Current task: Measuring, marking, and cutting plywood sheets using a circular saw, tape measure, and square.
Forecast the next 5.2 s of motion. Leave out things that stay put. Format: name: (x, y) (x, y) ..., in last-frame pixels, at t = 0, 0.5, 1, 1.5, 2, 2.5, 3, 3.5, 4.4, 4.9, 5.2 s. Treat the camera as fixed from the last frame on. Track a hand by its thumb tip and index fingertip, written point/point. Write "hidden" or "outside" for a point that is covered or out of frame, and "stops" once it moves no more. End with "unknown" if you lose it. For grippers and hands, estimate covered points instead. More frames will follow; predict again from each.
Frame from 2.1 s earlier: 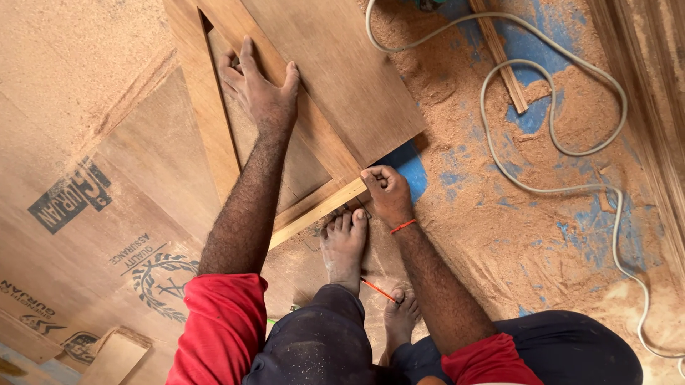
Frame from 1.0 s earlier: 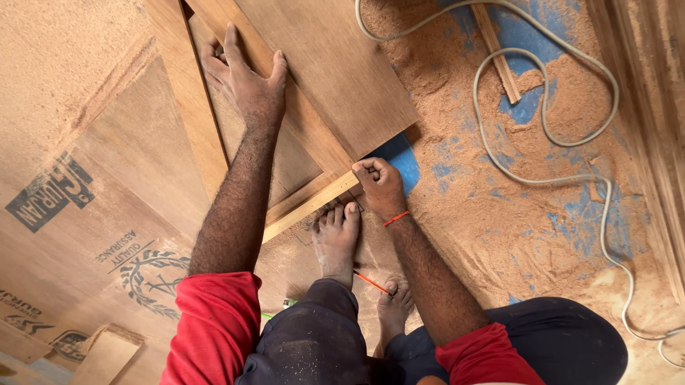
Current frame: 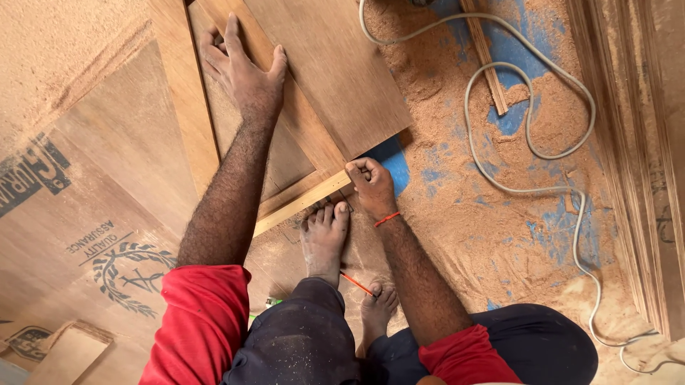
teal circular saw with white base plate: (422, 2) (422, 2) (422, 2) (422, 2) (422, 2) (422, 2) outside outside (432, 195) (413, 192) (412, 186)
triangular wooden carpenter's square: (262, 115) (263, 114) (260, 113) (262, 113) (262, 113) (260, 112) (251, 115) (252, 102) stops
left hand: (278, 53)/(229, 15) (278, 52)/(230, 14) (277, 51)/(228, 13) (280, 53)/(232, 15) (300, 80)/(240, 8) (286, 100)/(237, 11) (287, 109)/(233, 24) (285, 103)/(236, 23) (293, 103)/(243, 18) (295, 99)/(244, 13) (295, 101)/(245, 10)
right hand: (348, 165)/(348, 169) (346, 163)/(347, 167) (346, 161)/(346, 166) (346, 163)/(347, 167) (349, 160)/(349, 162) (351, 155)/(354, 154) outside (501, 6)/outside (424, 207)/(427, 196) (412, 200)/(416, 191) (411, 197)/(414, 190)

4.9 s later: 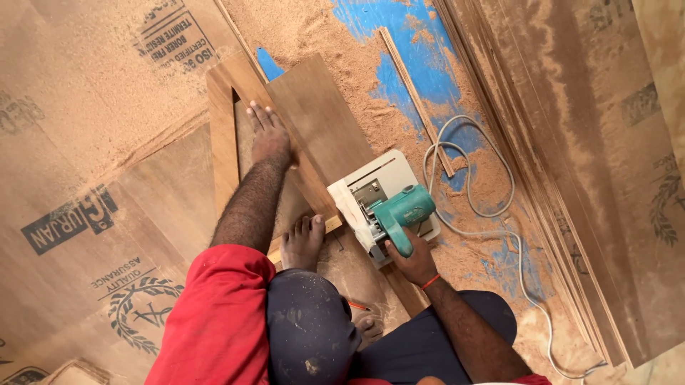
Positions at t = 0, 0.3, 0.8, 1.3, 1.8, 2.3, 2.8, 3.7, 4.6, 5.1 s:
teal circular saw with white base plate: (386, 210) (386, 207) (374, 189) (352, 156) (331, 120) (307, 81) (278, 28) (402, 58) stops
narrow rectangular plywood piece: (323, 126) (323, 126) (323, 126) (323, 126) (323, 126) (323, 126) (323, 126) (323, 126) (323, 126) outside
left hand: (295, 166)/(266, 107) (295, 167)/(267, 105) (293, 168)/(265, 106) (292, 165)/(265, 106) (294, 161)/(263, 102) (294, 160)/(262, 98) (292, 160)/(261, 98) (285, 169)/(254, 107) (279, 141)/(293, 124) (215, 356)/(207, 332)
right hand: (386, 242)/(389, 236) (385, 241)/(388, 237) (373, 222)/(376, 219) (354, 185)/(358, 185) (330, 142)/(336, 146) (306, 98)/(315, 103) (273, 34)/(283, 41) (411, 100)/(396, 99) (305, 146)/(327, 139) unknown

